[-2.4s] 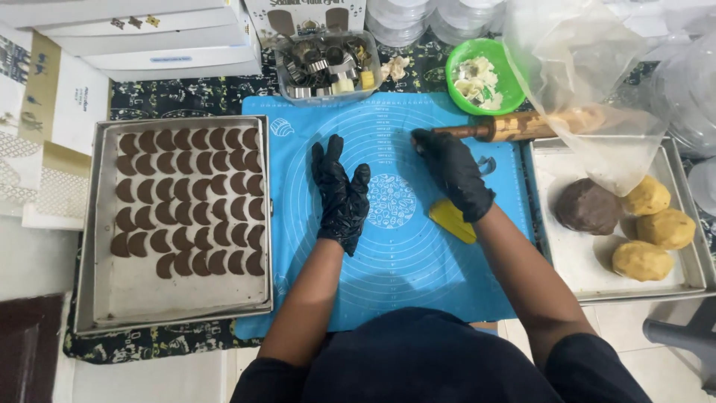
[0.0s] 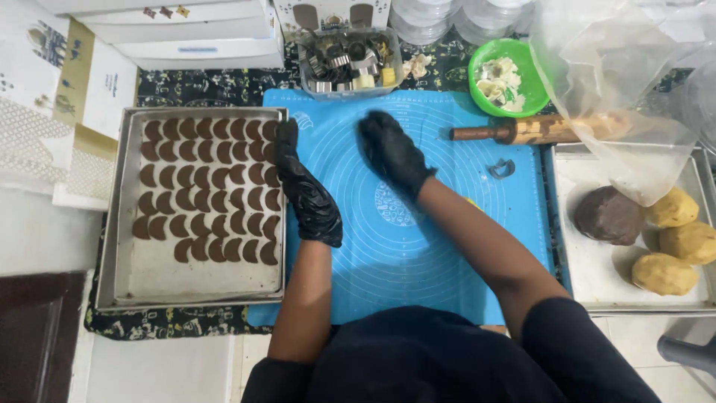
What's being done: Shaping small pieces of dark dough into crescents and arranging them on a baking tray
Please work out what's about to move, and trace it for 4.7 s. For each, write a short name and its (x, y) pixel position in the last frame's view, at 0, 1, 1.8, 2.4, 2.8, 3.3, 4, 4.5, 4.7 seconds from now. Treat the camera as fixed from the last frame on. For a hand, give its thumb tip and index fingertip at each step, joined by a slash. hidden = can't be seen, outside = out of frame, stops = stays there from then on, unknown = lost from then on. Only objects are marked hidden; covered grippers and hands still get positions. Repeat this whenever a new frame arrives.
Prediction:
small piece of dark dough: hidden (429, 160) (421, 162) (453, 184) (459, 185) (395, 168) (394, 169) (393, 164) (389, 163)
left hand: (291, 162)/(282, 139) (364, 164)/(379, 155) (412, 176)/(412, 163) (389, 164)/(383, 138) (402, 168)/(402, 147) (385, 156)/(408, 148) (387, 142)/(396, 164) (383, 142)/(395, 164) (378, 142)/(394, 158)
right hand: (356, 132)/(356, 142) (425, 160)/(418, 154) (448, 169)/(452, 142) (455, 156)/(444, 151) (471, 149)/(451, 175) (408, 194)/(416, 160) (601, 224)/(601, 209) (613, 199)/(617, 208) (603, 207)/(611, 211)

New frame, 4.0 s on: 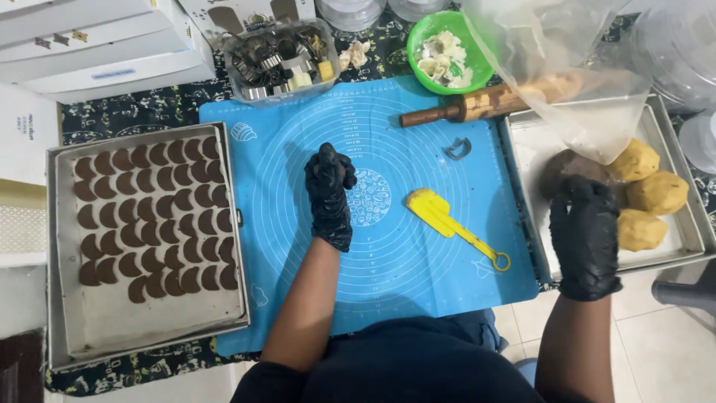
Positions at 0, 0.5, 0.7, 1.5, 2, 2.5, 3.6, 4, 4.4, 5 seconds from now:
chunk of dark dough: hidden hidden hidden hidden hidden hidden hidden (563, 137) (370, 177) hidden
left hand: (327, 148)/(343, 169) (323, 148)/(343, 168) (319, 149)/(342, 163) (321, 146)/(346, 159) (319, 151)/(344, 162) (319, 159)/(338, 162) (317, 163)/(335, 156) (321, 164)/(341, 149) (334, 158)/(371, 151) (326, 159)/(380, 158)
right hand: (563, 197)/(562, 182) (568, 170)/(575, 180) (563, 179)/(572, 182) (547, 169)/(556, 185) (545, 186)/(549, 179) (580, 210)/(540, 165) (551, 180)/(555, 190) (542, 173)/(544, 119) (364, 187)/(366, 141) (307, 188)/(319, 169)

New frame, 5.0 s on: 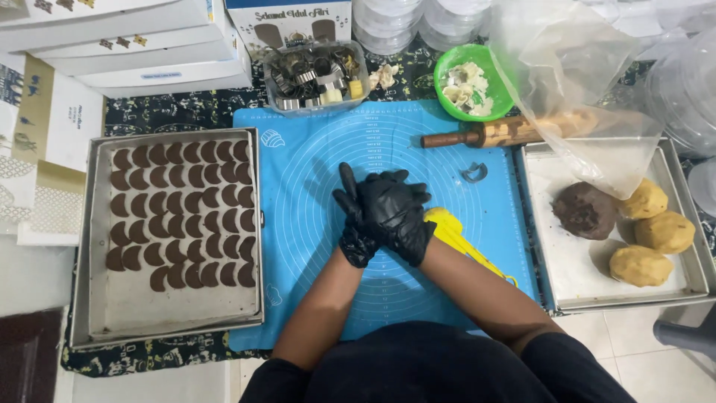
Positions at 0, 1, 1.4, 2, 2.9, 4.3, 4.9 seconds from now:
small piece of dark dough: hidden hidden (394, 162) (403, 167) (416, 169) hidden hidden
left hand: (351, 170)/(402, 172) (338, 169)/(396, 168) (354, 169)/(395, 159) (423, 231)/(393, 155) (356, 167)/(340, 138) (321, 169)/(321, 147) (330, 169)/(316, 142)
right hand: (336, 194)/(346, 178) (338, 204)/(368, 165) (392, 157)/(396, 167) (397, 173)/(401, 141) (419, 159)/(422, 159) (373, 191)/(376, 170) (386, 149)/(394, 124)

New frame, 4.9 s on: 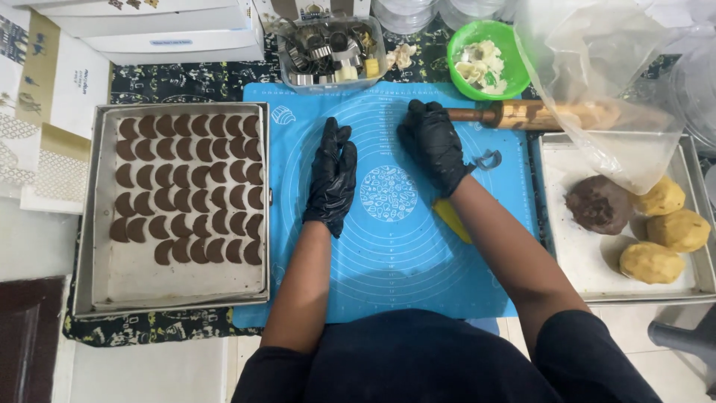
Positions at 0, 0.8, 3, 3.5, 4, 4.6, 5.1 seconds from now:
small piece of dark dough: hidden hidden hidden hidden (414, 209) (393, 196) (384, 191)
left hand: (343, 147)/(331, 119) (330, 142)/(327, 121) (314, 146)/(321, 123) (321, 140)/(324, 119) (318, 143)/(322, 120) (330, 144)/(325, 124) (330, 143)/(322, 121)
right hand: (398, 132)/(409, 107) (431, 144)/(437, 135) (431, 211)/(439, 205) (411, 185)/(410, 173) (422, 168)/(419, 148) (376, 199)/(379, 185) (374, 188)/(372, 162)

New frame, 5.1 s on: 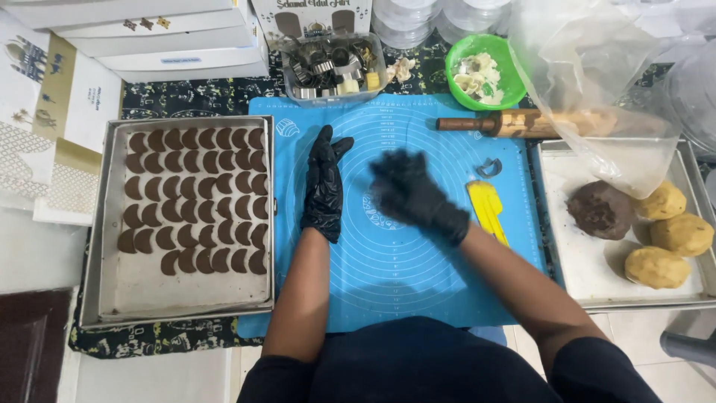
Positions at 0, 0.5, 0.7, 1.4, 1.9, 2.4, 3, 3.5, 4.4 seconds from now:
small piece of dark dough: (386, 199) hidden hidden hidden hidden (398, 186) (399, 192) (399, 198) (399, 198)
right hand: (376, 196)/(374, 171) (379, 187)/(387, 178) (410, 170)/(425, 158) (400, 169)/(408, 145) (366, 233)/(368, 204) (398, 172)/(395, 152) (360, 204)/(359, 168) (386, 152)/(371, 153) (406, 164)/(388, 146)

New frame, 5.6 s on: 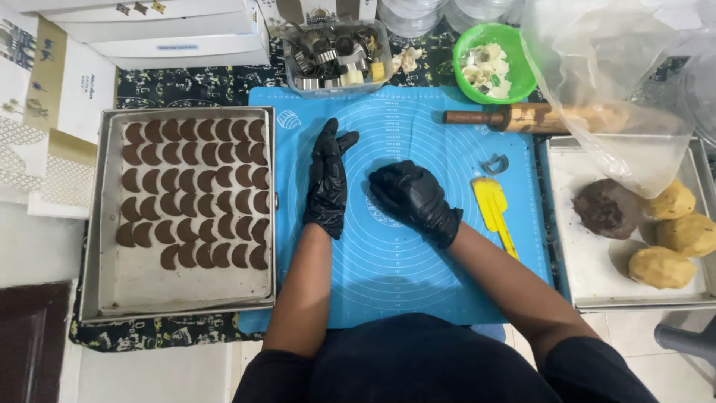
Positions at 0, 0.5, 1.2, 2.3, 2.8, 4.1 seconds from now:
small piece of dark dough: (386, 196) (401, 184) (405, 173) (404, 167) (407, 166) (404, 177)
left hand: (321, 146)/(331, 125) (317, 147)/(334, 124) (414, 203)/(393, 134) (407, 204)/(375, 128) (378, 181)/(351, 118) (380, 161)/(378, 136)
right hand: (369, 193)/(371, 178) (387, 183)/(394, 161) (399, 167)/(400, 152) (399, 160)/(400, 133) (416, 159)/(425, 139) (432, 144)/(409, 136)

